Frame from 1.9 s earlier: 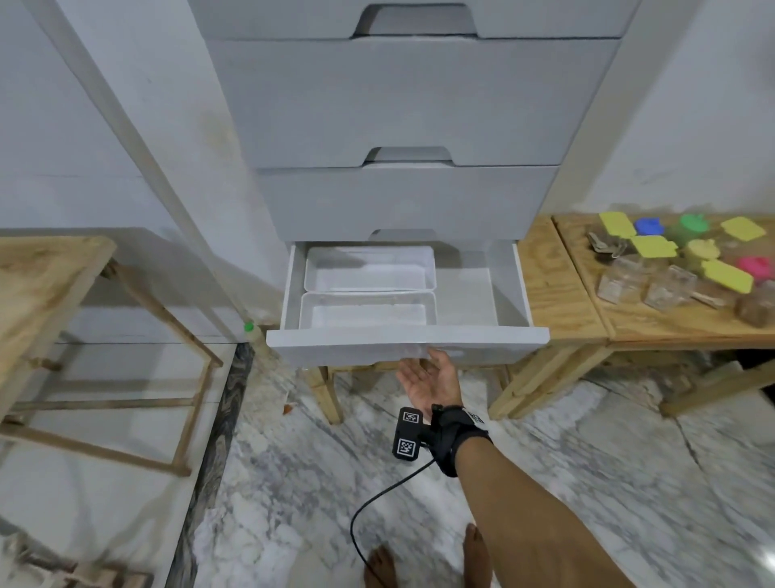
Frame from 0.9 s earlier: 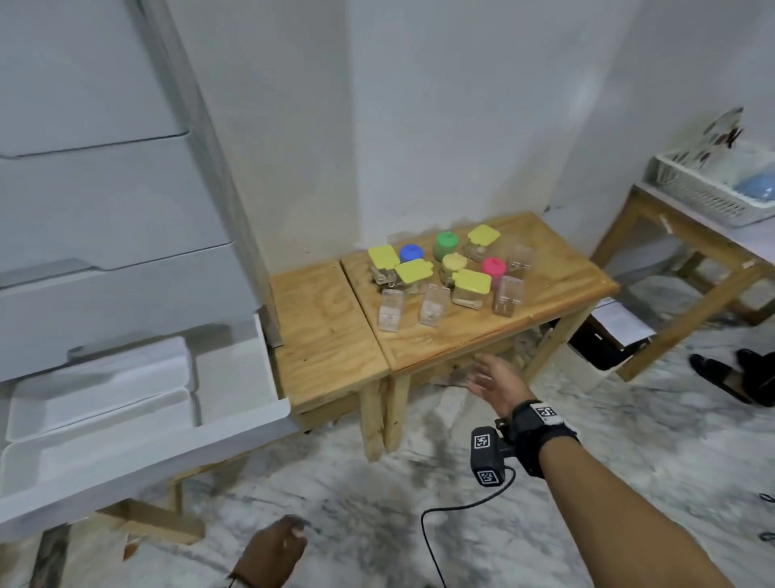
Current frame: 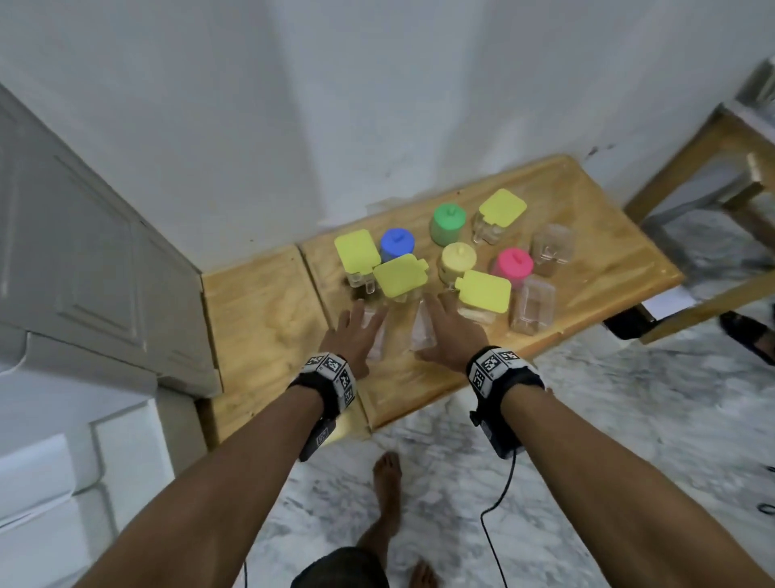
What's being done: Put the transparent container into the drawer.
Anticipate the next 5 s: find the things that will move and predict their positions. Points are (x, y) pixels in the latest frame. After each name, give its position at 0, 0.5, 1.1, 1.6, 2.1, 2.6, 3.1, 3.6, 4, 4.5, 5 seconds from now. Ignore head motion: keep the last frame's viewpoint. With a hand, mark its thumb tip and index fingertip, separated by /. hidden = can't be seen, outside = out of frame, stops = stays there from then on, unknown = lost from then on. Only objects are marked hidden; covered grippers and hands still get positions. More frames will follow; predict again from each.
transparent container with pale contents: (375, 336) (375, 365) (118, 553) outside outside outside outside outside outside stops
transparent container with pale contents: (423, 327) (431, 356) (214, 499) outside outside outside outside outside outside stops
left hand: (358, 368)/(382, 305) (370, 407)/(377, 334) outside/(70, 517) outside outside outside outside outside outside (345, 490)/(329, 440) (538, 351)/(532, 310)
right hand: (418, 358)/(427, 298) (427, 396)/(435, 324) outside/(161, 482) outside outside outside outside outside outside (406, 459)/(410, 413) (586, 314)/(593, 287)

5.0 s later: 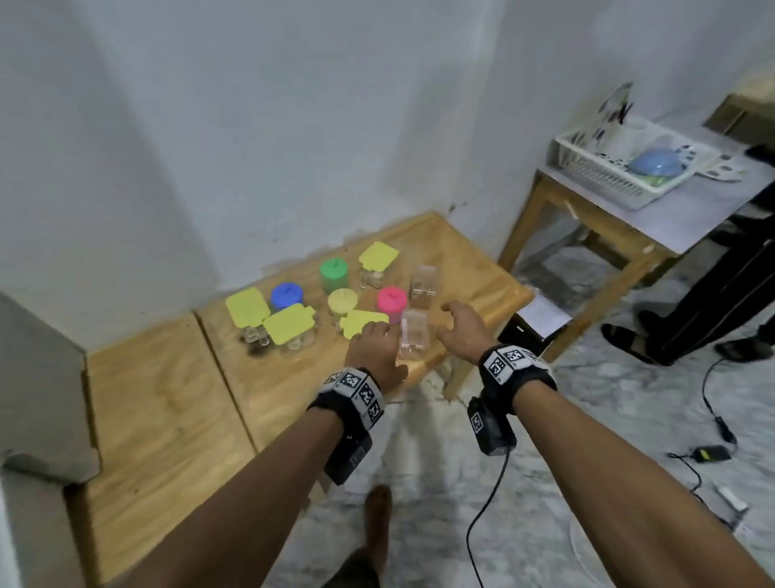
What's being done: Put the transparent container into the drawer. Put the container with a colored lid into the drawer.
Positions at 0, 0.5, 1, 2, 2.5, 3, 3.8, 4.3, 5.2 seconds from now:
transparent container with brown contents: (413, 332) (420, 331) (422, 331) outside outside outside outside stops
transparent container with brown contents: (424, 284) (422, 281) (449, 287) outside outside outside outside outside outside
left hand: (402, 365)/(396, 333) (415, 345)/(425, 307) (423, 343)/(429, 299) outside outside outside outside outside (315, 328)/(320, 306)
right hand: (439, 329)/(444, 307) (414, 299)/(423, 264) (439, 308)/(454, 267) outside outside outside outside outside (378, 305)/(376, 286)

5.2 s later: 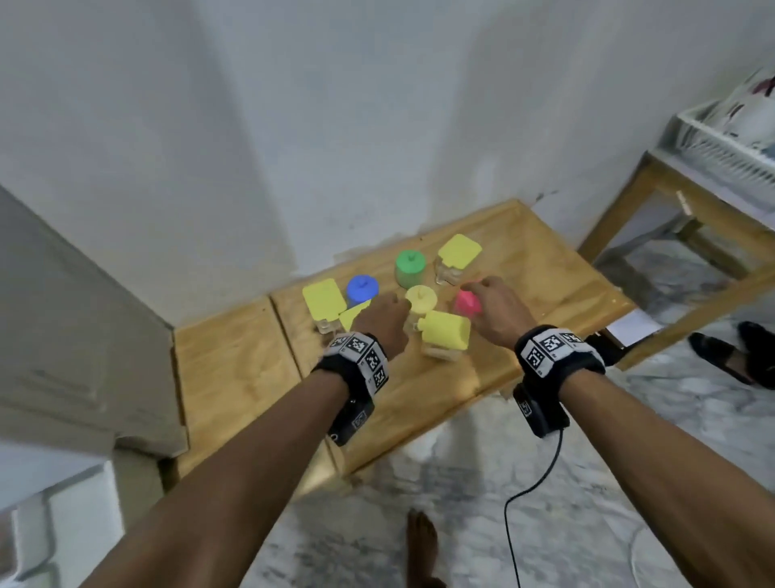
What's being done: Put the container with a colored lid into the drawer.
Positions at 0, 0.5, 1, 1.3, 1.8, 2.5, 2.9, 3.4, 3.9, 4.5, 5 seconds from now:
round pale yellow-lidded jar: (420, 301) (427, 301) (419, 290) (302, 392) outside outside outside outside outside stops
round pink-lidded jar: (466, 303) (467, 305) (463, 288) (364, 362) outside outside outside outside outside stops
left hand: (398, 332)/(403, 308) (411, 312)/(432, 286) (404, 308)/(416, 264) (298, 428)/(291, 352) outside outside outside outside (204, 507)/(188, 485) (379, 315)/(358, 297) (377, 289)/(364, 278)
right hand: (466, 312)/(463, 289) (463, 317)/(455, 292) (467, 306)/(456, 262) (357, 401)/(346, 331) outside outside outside outside (262, 503)/(267, 454) (422, 313)/(419, 289) (408, 280)/(398, 254)

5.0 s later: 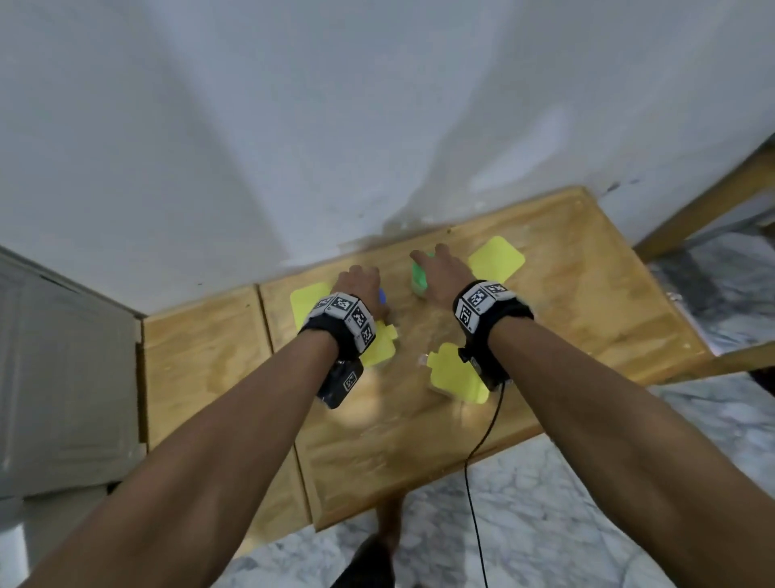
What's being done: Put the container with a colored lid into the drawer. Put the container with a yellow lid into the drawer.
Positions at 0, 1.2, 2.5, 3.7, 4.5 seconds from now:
round blue-lidded jar: (380, 298) outside outside outside outside
round green-lidded jar: (419, 278) outside outside outside outside
clear container with square yellow lid: (379, 346) (379, 346) (379, 346) (379, 346) (392, 359)
left hand: (383, 303)/(369, 283) outside outside (302, 481)/(290, 438) (384, 388)/(377, 330)
right hand: (424, 293)/(416, 255) outside outside (392, 451)/(397, 398) (442, 408)/(452, 344)

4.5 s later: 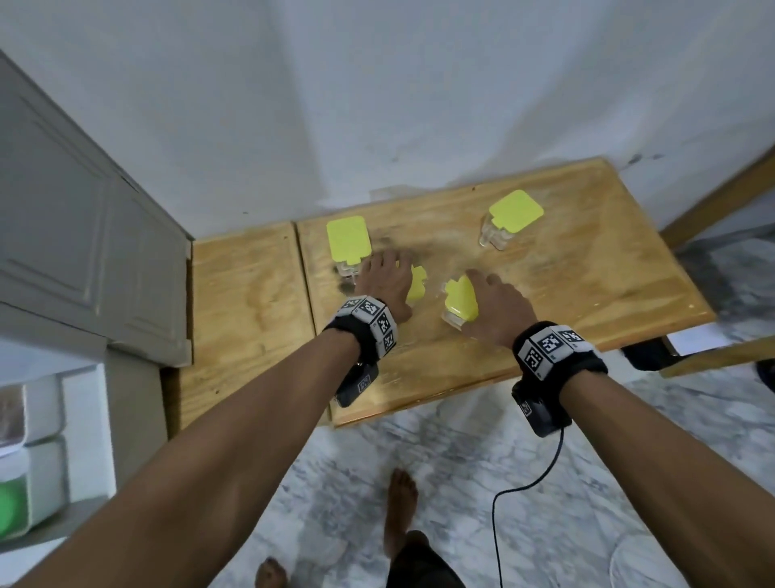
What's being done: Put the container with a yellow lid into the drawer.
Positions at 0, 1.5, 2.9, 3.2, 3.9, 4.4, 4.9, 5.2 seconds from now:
clear container with square yellow lid: (414, 285) outside (66, 394) (70, 395) (20, 402) (31, 413) stops
clear container with square yellow lid: (460, 301) (23, 429) (94, 381) (103, 380) (69, 409) (74, 405) stops
left hand: (405, 307)/(403, 257) outside (38, 452)/(31, 386) (29, 448)/(36, 388) (13, 457)/(31, 420) (259, 374)/(258, 349) (325, 286)/(338, 245) (331, 264)/(369, 221)
right hand: (456, 328)/(470, 276) outside/(19, 423) (43, 432)/(77, 390) (71, 436)/(94, 401) (52, 455)/(60, 438) (334, 356)/(329, 332) (512, 262)/(503, 233) (521, 232)/(503, 194)

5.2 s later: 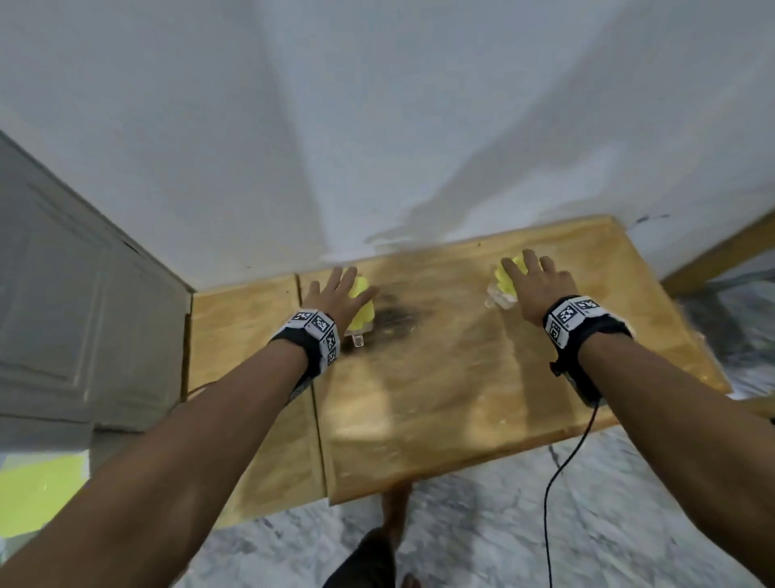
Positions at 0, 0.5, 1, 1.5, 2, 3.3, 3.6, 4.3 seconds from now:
clear container with square yellow lid: (360, 306) (364, 328) (346, 398) (3, 586) outside (22, 556) (37, 556) (47, 550)
clear container with square yellow lid: (507, 279) (497, 297) (420, 369) (153, 514) outside (54, 550) (70, 550) (70, 550)
left hand: (332, 328)/(372, 284) (360, 351)/(361, 300) (361, 445)/(318, 387) outside outside outside outside/(1, 531) outside
right hand: (528, 300)/(509, 260) (503, 314)/(503, 275) (411, 422)/(444, 363) outside/(181, 517) outside/(14, 582) outside/(52, 556) outside/(68, 554) (53, 586)/(61, 529)

